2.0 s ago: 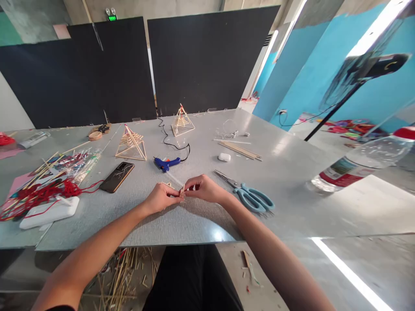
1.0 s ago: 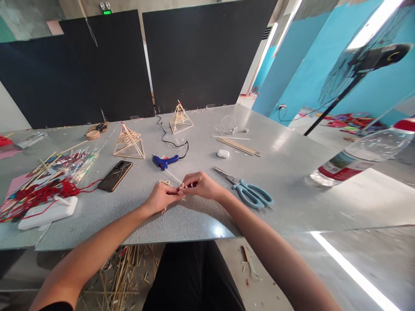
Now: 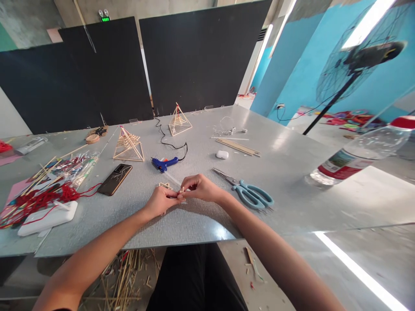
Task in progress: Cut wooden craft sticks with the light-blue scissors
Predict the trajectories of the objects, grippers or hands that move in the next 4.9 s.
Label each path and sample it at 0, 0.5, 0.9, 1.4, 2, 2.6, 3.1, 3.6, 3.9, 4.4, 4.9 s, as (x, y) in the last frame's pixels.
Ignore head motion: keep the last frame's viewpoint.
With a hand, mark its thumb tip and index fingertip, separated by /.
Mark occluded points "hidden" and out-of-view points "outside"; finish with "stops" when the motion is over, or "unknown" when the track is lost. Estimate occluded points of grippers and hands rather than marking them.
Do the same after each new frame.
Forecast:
light-blue scissors: (243, 189) (243, 189) (243, 189) (243, 189) (238, 186) (235, 184) (210, 149) (216, 186) (218, 204) (208, 204) (206, 205)
bunch of short wooden craft sticks: (181, 194) (182, 196) (182, 194) (186, 195) (183, 192) (179, 188) (176, 189) (189, 203) (192, 206) stops
left hand: (187, 200)/(183, 204) (184, 199)/(183, 206) (186, 199)/(183, 204) (185, 198)/(185, 200) (185, 198)/(185, 200) (184, 196)/(184, 198) (182, 196)/(181, 199) (190, 208)/(189, 211) (191, 208)/(192, 208) stops
right hand: (179, 197)/(182, 197) (180, 199)/(183, 200) (180, 197)/(182, 197) (187, 196)/(183, 183) (246, 189)/(248, 188) (239, 187)/(241, 192) (199, 162)/(203, 164) unknown

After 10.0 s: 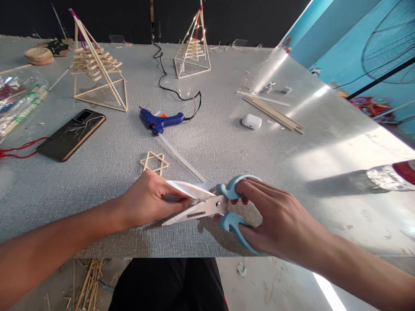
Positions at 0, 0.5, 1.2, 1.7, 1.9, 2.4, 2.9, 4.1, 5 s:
light-blue scissors: (219, 205) (219, 205) (219, 205) (219, 206) (219, 206) (219, 205) (219, 205) (217, 198) (212, 197)
bunch of short wooden craft sticks: (195, 201) (195, 202) (195, 202) (195, 202) (196, 202) (196, 201) (196, 201) (193, 188) (189, 188)
left hand: (189, 203)/(194, 206) (189, 203)/(194, 205) (189, 203)/(193, 206) (189, 203)/(196, 204) (187, 203)/(195, 206) (189, 202)/(195, 207) (190, 203)/(196, 206) (191, 197)/(180, 207) (188, 191)/(186, 214)
right hand: (238, 213)/(234, 206) (238, 213)/(234, 206) (237, 213)/(233, 207) (234, 212)/(232, 206) (231, 212)/(232, 205) (237, 213)/(234, 206) (237, 214)/(233, 206) (213, 204)/(212, 195) (183, 210)/(190, 204)

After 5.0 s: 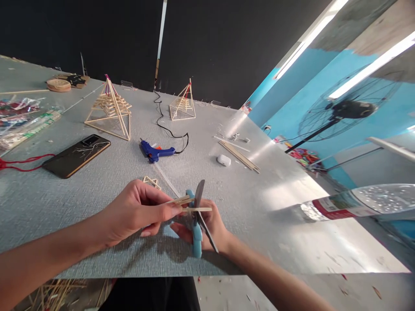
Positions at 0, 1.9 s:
light-blue scissors: (198, 218) (204, 227)
bunch of short wooden craft sticks: (185, 206) (181, 216)
left hand: (185, 208)/(181, 225) (200, 217)/(192, 242)
right hand: (175, 228)/(181, 223) (180, 235)/(195, 228)

